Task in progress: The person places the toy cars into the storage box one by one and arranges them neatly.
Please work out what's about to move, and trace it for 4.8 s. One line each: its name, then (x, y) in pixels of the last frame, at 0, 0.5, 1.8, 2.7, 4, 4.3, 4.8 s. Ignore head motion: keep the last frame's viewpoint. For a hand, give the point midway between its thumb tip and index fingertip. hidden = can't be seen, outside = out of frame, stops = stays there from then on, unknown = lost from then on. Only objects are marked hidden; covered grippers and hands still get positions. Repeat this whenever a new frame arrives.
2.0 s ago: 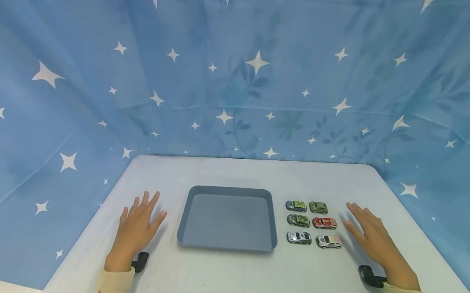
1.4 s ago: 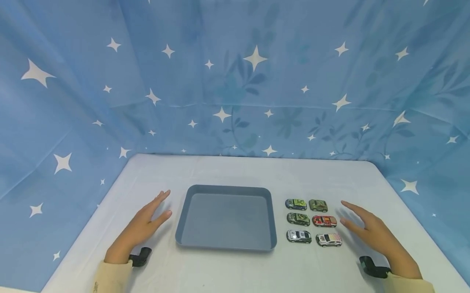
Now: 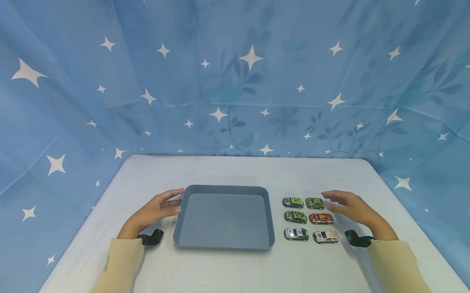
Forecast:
small olive green toy car: (314, 203) (314, 203) (315, 202) (305, 196) (276, 197) (269, 197) (255, 196)
right hand: (328, 202) (322, 203) (320, 203) (309, 197) (281, 198) (274, 198) (261, 198)

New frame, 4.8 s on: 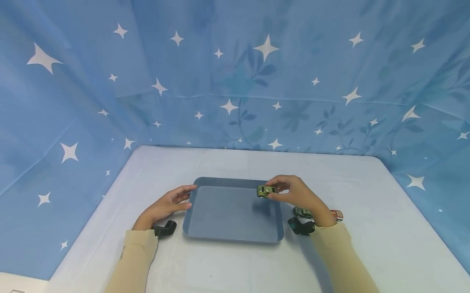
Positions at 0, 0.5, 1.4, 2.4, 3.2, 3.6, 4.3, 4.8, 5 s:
small olive green toy car: (266, 191) (257, 193) (242, 193) (227, 192) (217, 193) (213, 192) (207, 193) stops
right hand: (271, 193) (261, 194) (245, 193) (231, 193) (221, 192) (216, 191) (209, 193) stops

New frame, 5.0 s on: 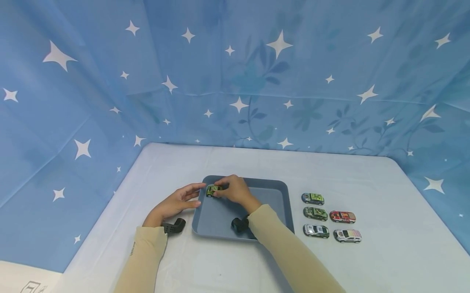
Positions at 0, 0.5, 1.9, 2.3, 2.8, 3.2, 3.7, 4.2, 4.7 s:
right hand: (217, 190) (223, 188) (244, 190) (250, 190) (259, 192) (266, 195) (274, 196) (282, 199) (290, 203)

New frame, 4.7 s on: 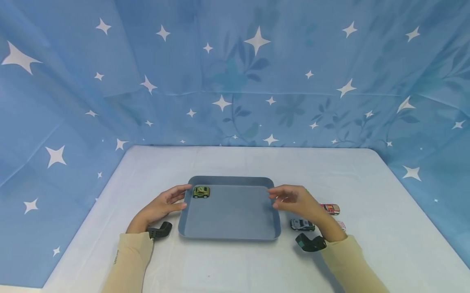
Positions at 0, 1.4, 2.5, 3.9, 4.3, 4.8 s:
right hand: (275, 200) (300, 200) (316, 200) (332, 202) (332, 207) (329, 211)

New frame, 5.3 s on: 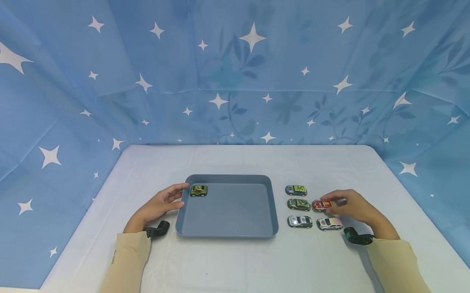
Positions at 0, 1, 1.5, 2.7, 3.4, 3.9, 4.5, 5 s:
red toy car: (324, 205) (319, 201) (314, 202) (294, 201) (280, 200) (269, 202) (258, 202) (246, 202)
right hand: (328, 208) (323, 204) (319, 204) (298, 203) (286, 203) (274, 205) (264, 204) (251, 204)

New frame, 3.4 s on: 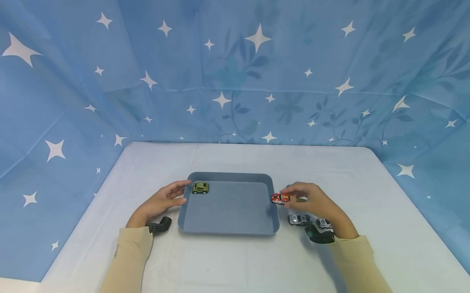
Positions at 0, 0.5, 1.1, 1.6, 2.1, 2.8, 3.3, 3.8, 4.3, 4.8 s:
red toy car: (282, 199) (271, 201) (261, 200) (248, 200) (237, 199) (225, 197) (219, 196) (213, 195) (207, 195) (202, 198)
right hand: (287, 201) (276, 203) (266, 202) (253, 201) (241, 201) (229, 198) (223, 197) (216, 196) (210, 197) (205, 199)

